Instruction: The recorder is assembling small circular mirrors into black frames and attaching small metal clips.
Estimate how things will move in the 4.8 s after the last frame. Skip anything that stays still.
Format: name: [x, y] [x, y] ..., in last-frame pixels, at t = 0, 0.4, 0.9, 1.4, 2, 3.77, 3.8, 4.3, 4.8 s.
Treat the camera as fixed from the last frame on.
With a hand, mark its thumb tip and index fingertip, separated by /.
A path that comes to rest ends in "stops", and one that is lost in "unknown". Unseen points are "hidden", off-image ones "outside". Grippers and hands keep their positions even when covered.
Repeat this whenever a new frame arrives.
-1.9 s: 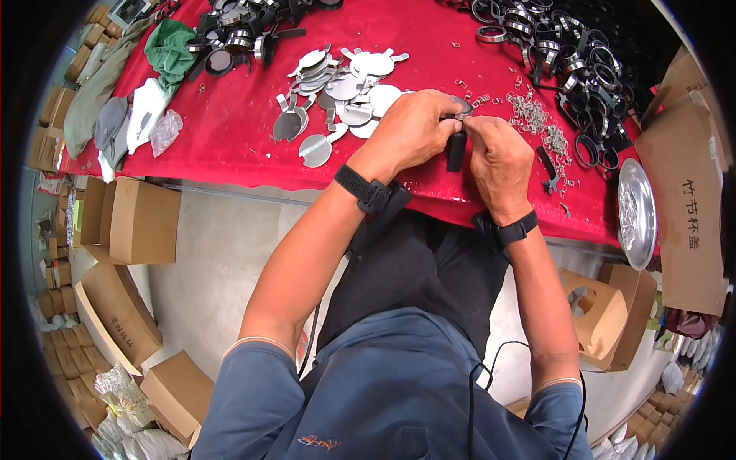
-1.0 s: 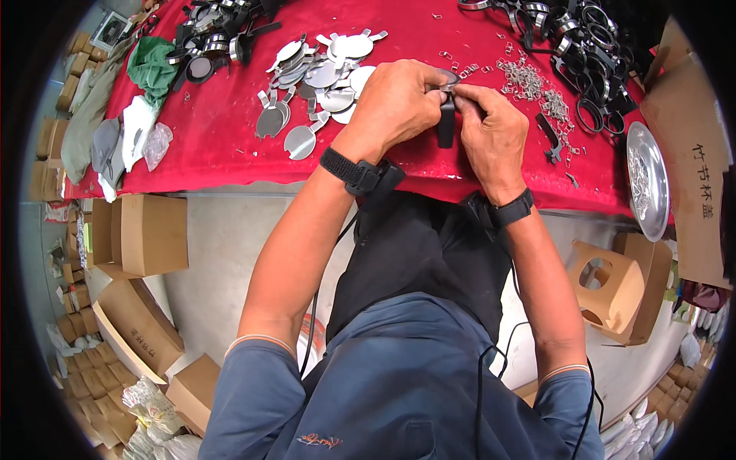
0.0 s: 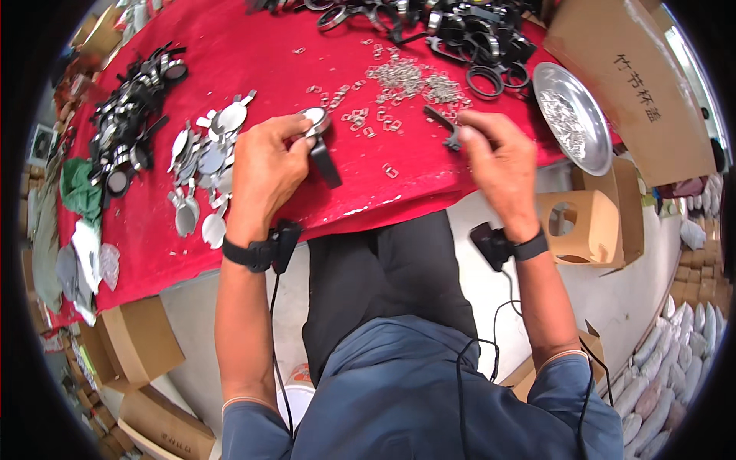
small metal pin: hidden hidden hidden [542, 115] [346, 119] [322, 131] [323, 131] [321, 134] hidden
right hand: [466, 131]/[463, 114] [569, 138]/[569, 133] [567, 136]/[570, 133] [537, 86]/[530, 84] [350, 119]/[347, 123] [326, 122]/[323, 137] [326, 123]/[323, 137] [327, 139]/[326, 130] [325, 152]/[320, 132]

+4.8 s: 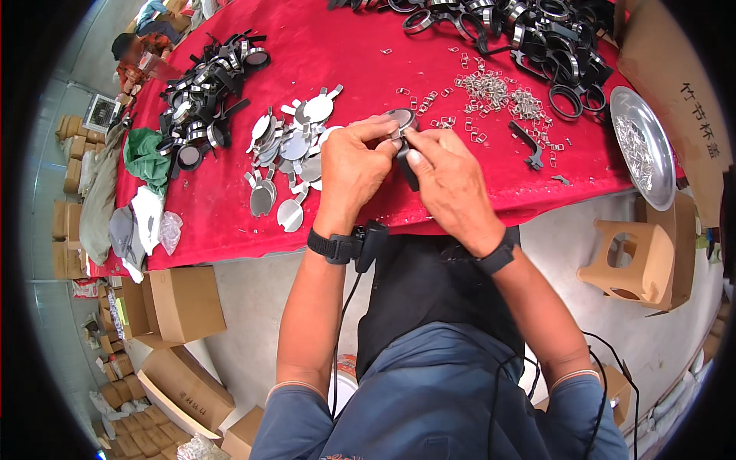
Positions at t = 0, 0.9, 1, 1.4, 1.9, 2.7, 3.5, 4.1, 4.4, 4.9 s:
black ring frame with handle and metal disc: [403, 135] [408, 133] [409, 133] [399, 133] [390, 130] [407, 146] [388, 130] [221, 45] hidden hidden
black ring frame with handle: [419, 21] [419, 21] [419, 21] [419, 21] [419, 21] [419, 21] [419, 21] [419, 21] [422, 17] [421, 70]
small dark wrench-like tool: [528, 144] [455, 141] [436, 142] hidden hidden [442, 151] [487, 134] [544, 140] [554, 130] [566, 139]
left hand: [391, 140]/[393, 119] [399, 144]/[401, 118] [408, 157]/[406, 122] [416, 158]/[409, 122] [399, 148]/[393, 123] [412, 174]/[402, 123] [392, 163]/[374, 115] [230, 45]/[214, 34] [415, 36]/[406, 17] [390, 99]/[388, 84]
right hand: [414, 155]/[410, 134] [460, 138]/[453, 129] [443, 140]/[436, 128] [402, 146]/[422, 137] [391, 146]/[406, 138] [453, 147]/[441, 143] [481, 141]/[480, 119] [544, 143]/[543, 125] [555, 136]/[555, 115] [479, 135]/[494, 103]

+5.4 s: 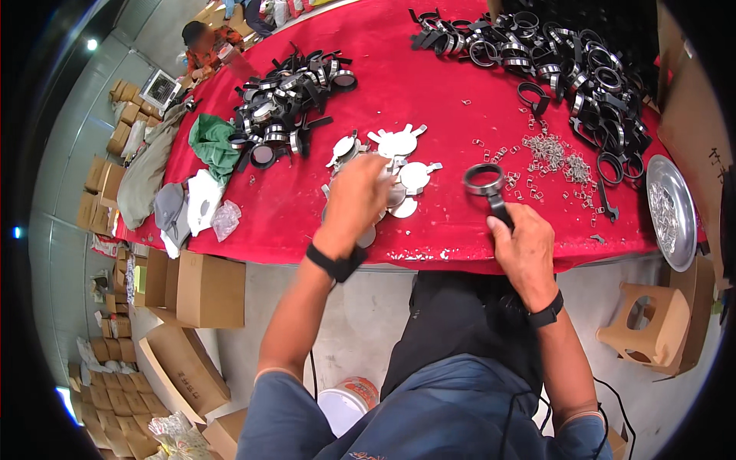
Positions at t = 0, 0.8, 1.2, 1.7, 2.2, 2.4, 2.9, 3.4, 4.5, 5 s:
black ring frame with handle: [488, 186] [496, 185] [495, 185] [497, 182] [491, 182] [492, 183] [503, 191] [504, 190] [509, 187] [513, 187]
round metal disc with tab: hidden [443, 151] [482, 198] [501, 158] [501, 171] [502, 172] [506, 176] [497, 176] stops
left hand: [393, 180]/[387, 164] [437, 150]/[434, 149] [487, 176]/[486, 184] [469, 185]/[462, 155] [499, 186]/[489, 163] [499, 186]/[490, 165] [504, 190]/[498, 172] [493, 192]/[486, 173] [494, 221]/[493, 177] [494, 221]/[494, 178]
right hand: [494, 221]/[503, 211] [502, 202]/[515, 166] [506, 207]/[505, 192] [521, 166]/[522, 159] [517, 179]/[518, 170] [518, 182]/[518, 172] [524, 173]/[529, 181] [509, 175]/[512, 177] [586, 187]/[584, 185] [563, 195]/[566, 191]

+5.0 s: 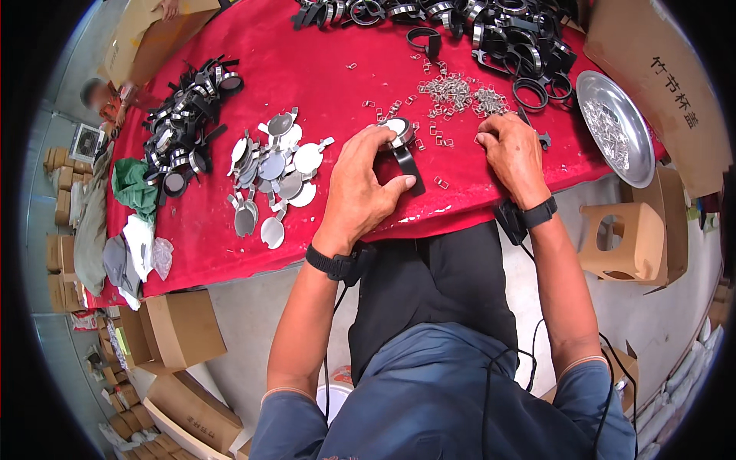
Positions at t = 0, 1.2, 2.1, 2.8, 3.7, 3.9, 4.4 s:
black ring frame with handle: [400, 141] [389, 141] [396, 155] [401, 161] [396, 152] stops
small metal spring clip: [477, 140] [414, 141] [385, 143] hidden hidden hidden hidden
left hand: [405, 181]/[390, 136] [399, 178]/[382, 134] [385, 141]/[391, 129] [390, 139]/[394, 135] [387, 138]/[391, 129] [388, 142]/[393, 133] [381, 142]/[379, 126]
right hand: [481, 134]/[484, 129] [422, 142]/[416, 141] [405, 143]/[391, 139] [403, 135]/[395, 119] [413, 157]/[404, 128] [408, 162]/[397, 137] [415, 159]/[406, 132]

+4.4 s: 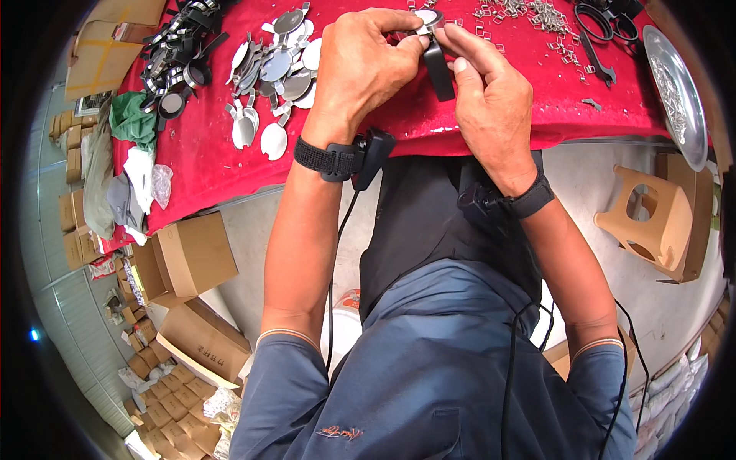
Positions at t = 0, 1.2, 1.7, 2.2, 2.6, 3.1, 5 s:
left hand: [415, 36]/[413, 19] [419, 36]/[430, 27] [416, 38]/[428, 27] [420, 39]/[427, 27] [423, 38]/[432, 27] [420, 36]/[432, 27] [408, 43]/[412, 24]
right hand: [459, 58]/[448, 25] [440, 38]/[424, 21] [443, 39]/[420, 20] [442, 43]/[420, 22] [445, 40]/[431, 25] [448, 36]/[436, 26] [659, 110]/[663, 108]

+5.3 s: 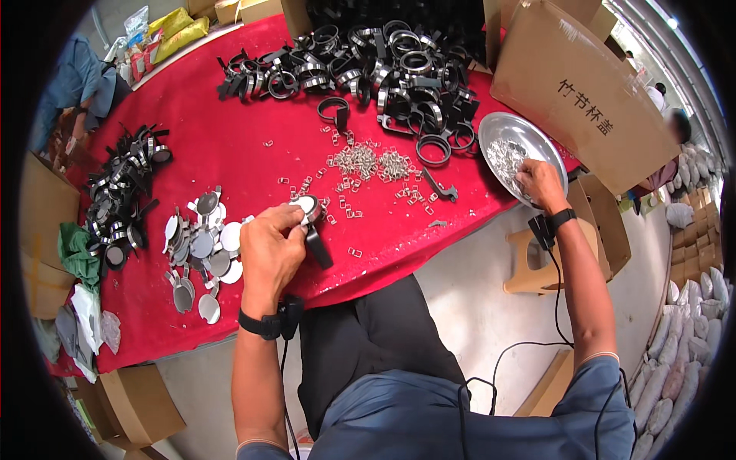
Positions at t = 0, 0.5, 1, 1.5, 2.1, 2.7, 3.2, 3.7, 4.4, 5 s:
black ring frame with handle: [309, 223] [310, 220] [312, 218] [313, 216] [314, 217] [313, 218] [314, 217] [314, 211] [319, 214] [326, 215]
small dark wrench-like tool: [437, 186] [437, 186] [437, 186] [437, 186] [437, 186] [437, 186] [437, 186] [437, 186] [440, 176] [336, 201]
small metal pin: hidden [523, 158] [370, 199] [319, 209] [319, 213] [311, 216] [316, 218] [312, 218] hidden hidden
left hand: [296, 228]/[299, 210] [297, 223]/[299, 206] [299, 223]/[301, 207] [299, 223]/[301, 204] [301, 223]/[303, 206] [302, 223]/[304, 207] [305, 223]/[303, 204] [306, 221]/[307, 204] [326, 241]/[308, 204] [343, 234]/[320, 199]
right hand: [518, 177]/[521, 171] [525, 151]/[522, 152] [376, 193]/[371, 194] [321, 204]/[317, 209] [322, 207]/[323, 214] [316, 211]/[319, 213] [331, 223]/[325, 212] [319, 232]/[316, 214] [444, 178]/[446, 166] [343, 205]/[340, 189]

